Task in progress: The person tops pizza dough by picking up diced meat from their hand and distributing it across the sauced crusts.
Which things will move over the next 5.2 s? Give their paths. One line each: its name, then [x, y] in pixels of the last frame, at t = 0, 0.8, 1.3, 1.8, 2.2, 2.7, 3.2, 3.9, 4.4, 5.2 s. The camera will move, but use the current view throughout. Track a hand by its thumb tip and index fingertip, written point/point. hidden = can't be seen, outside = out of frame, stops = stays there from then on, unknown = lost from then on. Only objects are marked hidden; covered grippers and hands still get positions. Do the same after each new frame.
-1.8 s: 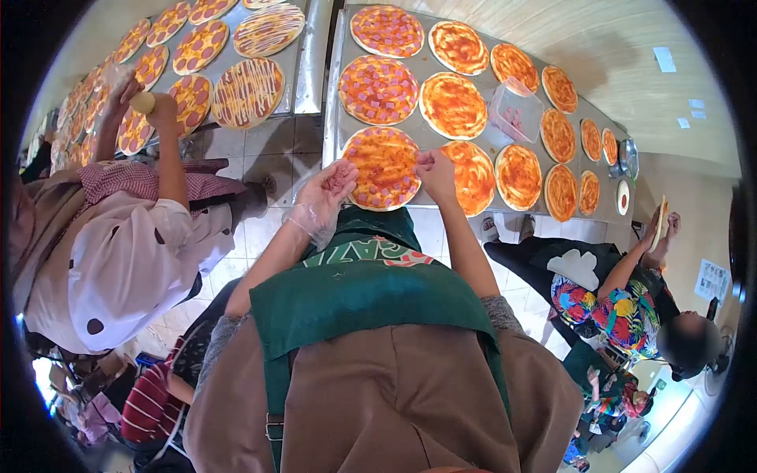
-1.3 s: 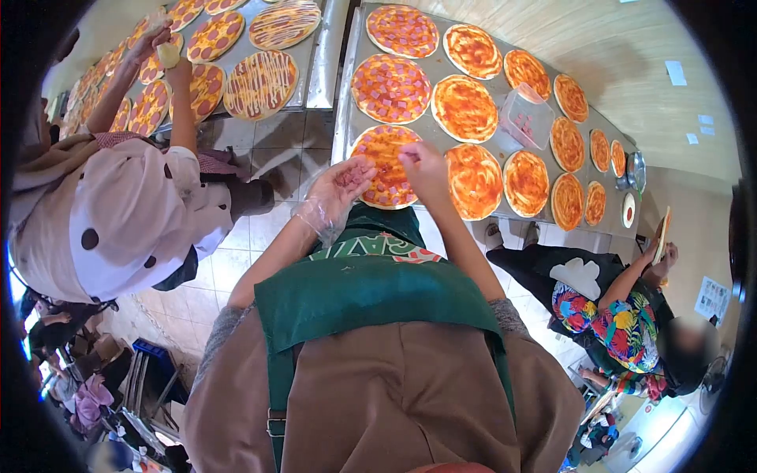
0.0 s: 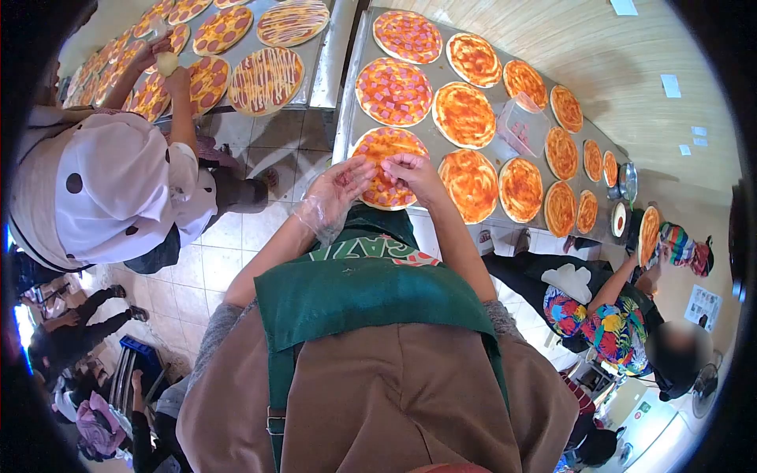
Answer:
handful of diced pink meat: [343, 181] [324, 181] [325, 180] [321, 180] [324, 180] [322, 179] [321, 180] [323, 180] [322, 182] [332, 192]
left hand: [347, 161]/[364, 160] [328, 163]/[342, 159] [327, 162]/[341, 158] [321, 163]/[336, 158] [326, 163]/[341, 159] [323, 161]/[337, 158] [322, 162]/[337, 159] [324, 162]/[338, 158] [322, 164]/[337, 160] [332, 176]/[347, 170]
right hand: [387, 164]/[382, 165] [373, 168]/[376, 169] [374, 163]/[374, 158] [380, 155]/[380, 152] [379, 150]/[376, 146] [385, 145]/[383, 141] [383, 143]/[387, 143] [386, 134]/[389, 137] [386, 137]/[386, 137] [416, 145]/[419, 143]

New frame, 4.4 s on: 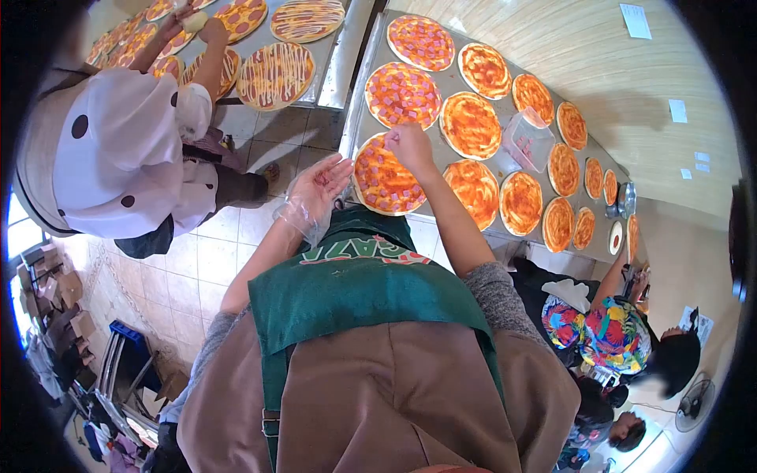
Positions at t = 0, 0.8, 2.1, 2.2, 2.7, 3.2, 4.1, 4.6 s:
handful of diced pink meat: [324, 179] [333, 190] [349, 190] [349, 190] [349, 188] [363, 195] [363, 198] [350, 191]
left hand: [326, 160]/[341, 158] [335, 173]/[350, 169] [350, 173]/[365, 170] [350, 174]/[365, 170] [350, 172]/[366, 168] [362, 170]/[387, 173] [372, 175]/[383, 173] [354, 170]/[369, 168]
right hand: [390, 138]/[391, 139] [419, 149]/[423, 148] [441, 173]/[445, 170] [444, 174]/[447, 172] [446, 188]/[454, 184] [382, 190]/[389, 184] [405, 176]/[406, 175] [408, 187]/[411, 186]

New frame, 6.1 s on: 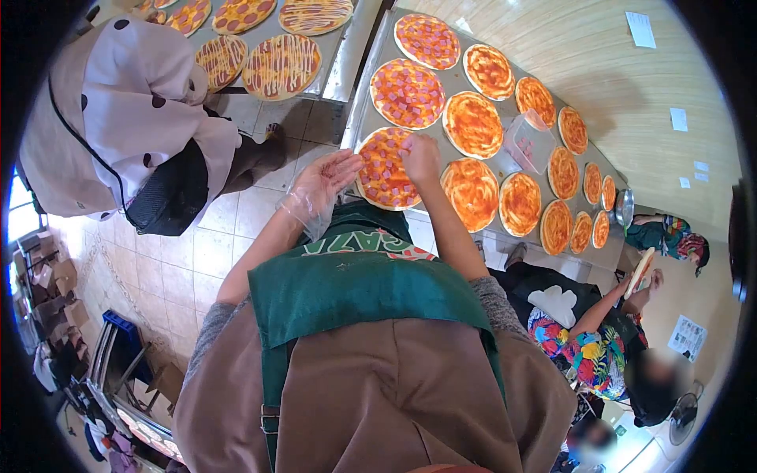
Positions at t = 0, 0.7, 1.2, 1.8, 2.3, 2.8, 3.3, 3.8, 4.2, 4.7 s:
handful of diced pink meat: [330, 171] [342, 176] [348, 178] [350, 176] [347, 173] [346, 168] stops
left hand: [333, 153]/[350, 153] [325, 143]/[360, 154] [349, 147]/[373, 154] [360, 152]/[377, 152] [354, 153]/[370, 153] [349, 149]/[366, 150] stops
right hand: [404, 151]/[408, 147] [349, 172]/[350, 160] [369, 163]/[366, 157] [407, 162]/[403, 155] [401, 176]/[405, 170] [424, 169]/[426, 164] [421, 169]/[420, 166] [415, 170]/[416, 167] [420, 169]/[420, 167] [422, 160]/[422, 158]

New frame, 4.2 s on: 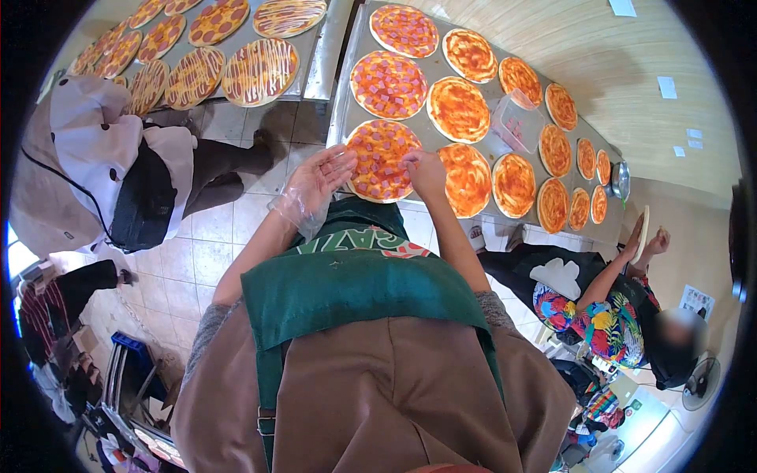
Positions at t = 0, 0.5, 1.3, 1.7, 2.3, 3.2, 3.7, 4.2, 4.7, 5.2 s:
left hand: [326, 150]/[344, 149] [327, 150]/[344, 149] [310, 138]/[348, 143] [315, 137]/[356, 144] [310, 138]/[346, 144] [292, 131]/[338, 131] [291, 129]/[334, 131] [292, 128]/[337, 130] [317, 133]/[349, 133] [316, 136]/[347, 135]
right hand: [406, 163]/[406, 161] [407, 153]/[407, 151] [346, 161]/[349, 155] [354, 159]/[355, 156] [390, 159]/[395, 160] [390, 139]/[391, 140] [394, 152]/[398, 152] [392, 145]/[398, 144] [335, 169]/[345, 166] [409, 151]/[408, 147]

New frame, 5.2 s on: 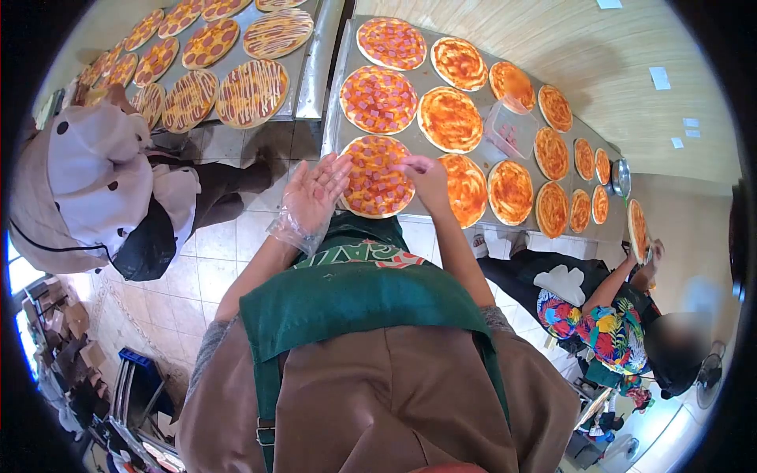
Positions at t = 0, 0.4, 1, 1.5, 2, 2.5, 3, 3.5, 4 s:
handful of diced pink meat: [318, 193] [316, 192] [348, 187] hidden hidden hidden hidden hidden hidden
left hand: [305, 160]/[335, 156] [303, 159]/[335, 156] [333, 145]/[377, 148] [432, 152]/[461, 170] [435, 128]/[448, 131] [317, 269]/[316, 252] [305, 292]/[310, 277] [342, 217]/[342, 204] [506, 114]/[516, 113]
right hand: [399, 167]/[398, 163] [407, 173]/[409, 169] [355, 189]/[358, 177] [448, 179]/[450, 171] [515, 135]/[514, 135] [495, 148]/[496, 140] [496, 141]/[499, 143] [510, 118]/[505, 129] [541, 111]/[535, 124]

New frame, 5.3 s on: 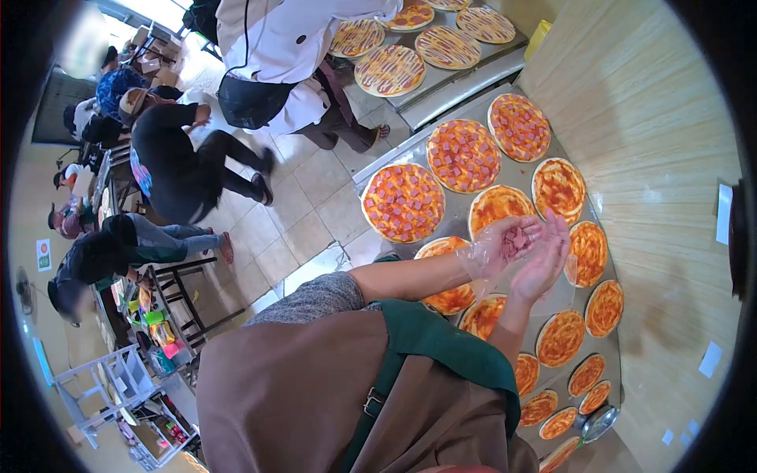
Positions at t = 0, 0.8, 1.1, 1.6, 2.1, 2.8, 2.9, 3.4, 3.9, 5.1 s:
handful of diced pink meat: [516, 241] [540, 234] [540, 223] [532, 212] [527, 188] [523, 174] [523, 174] [519, 172] [515, 172] [510, 167]
left hand: [520, 216]/[535, 220] [534, 206]/[552, 210] [529, 204]/[543, 208] [521, 200]/[533, 203] [512, 181]/[522, 184] [506, 171]/[518, 174] [507, 171]/[519, 174] [504, 169]/[516, 173] [501, 168]/[514, 173] [497, 166]/[509, 169]
right hand: [558, 237]/[561, 217] [536, 233]/[547, 227] [545, 235]/[546, 227] [556, 221]/[556, 216] [563, 169]/[564, 168] [563, 161]/[561, 162] [561, 162]/[561, 164] [558, 161]/[557, 160] [564, 164]/[561, 165] [556, 168]/[560, 167]

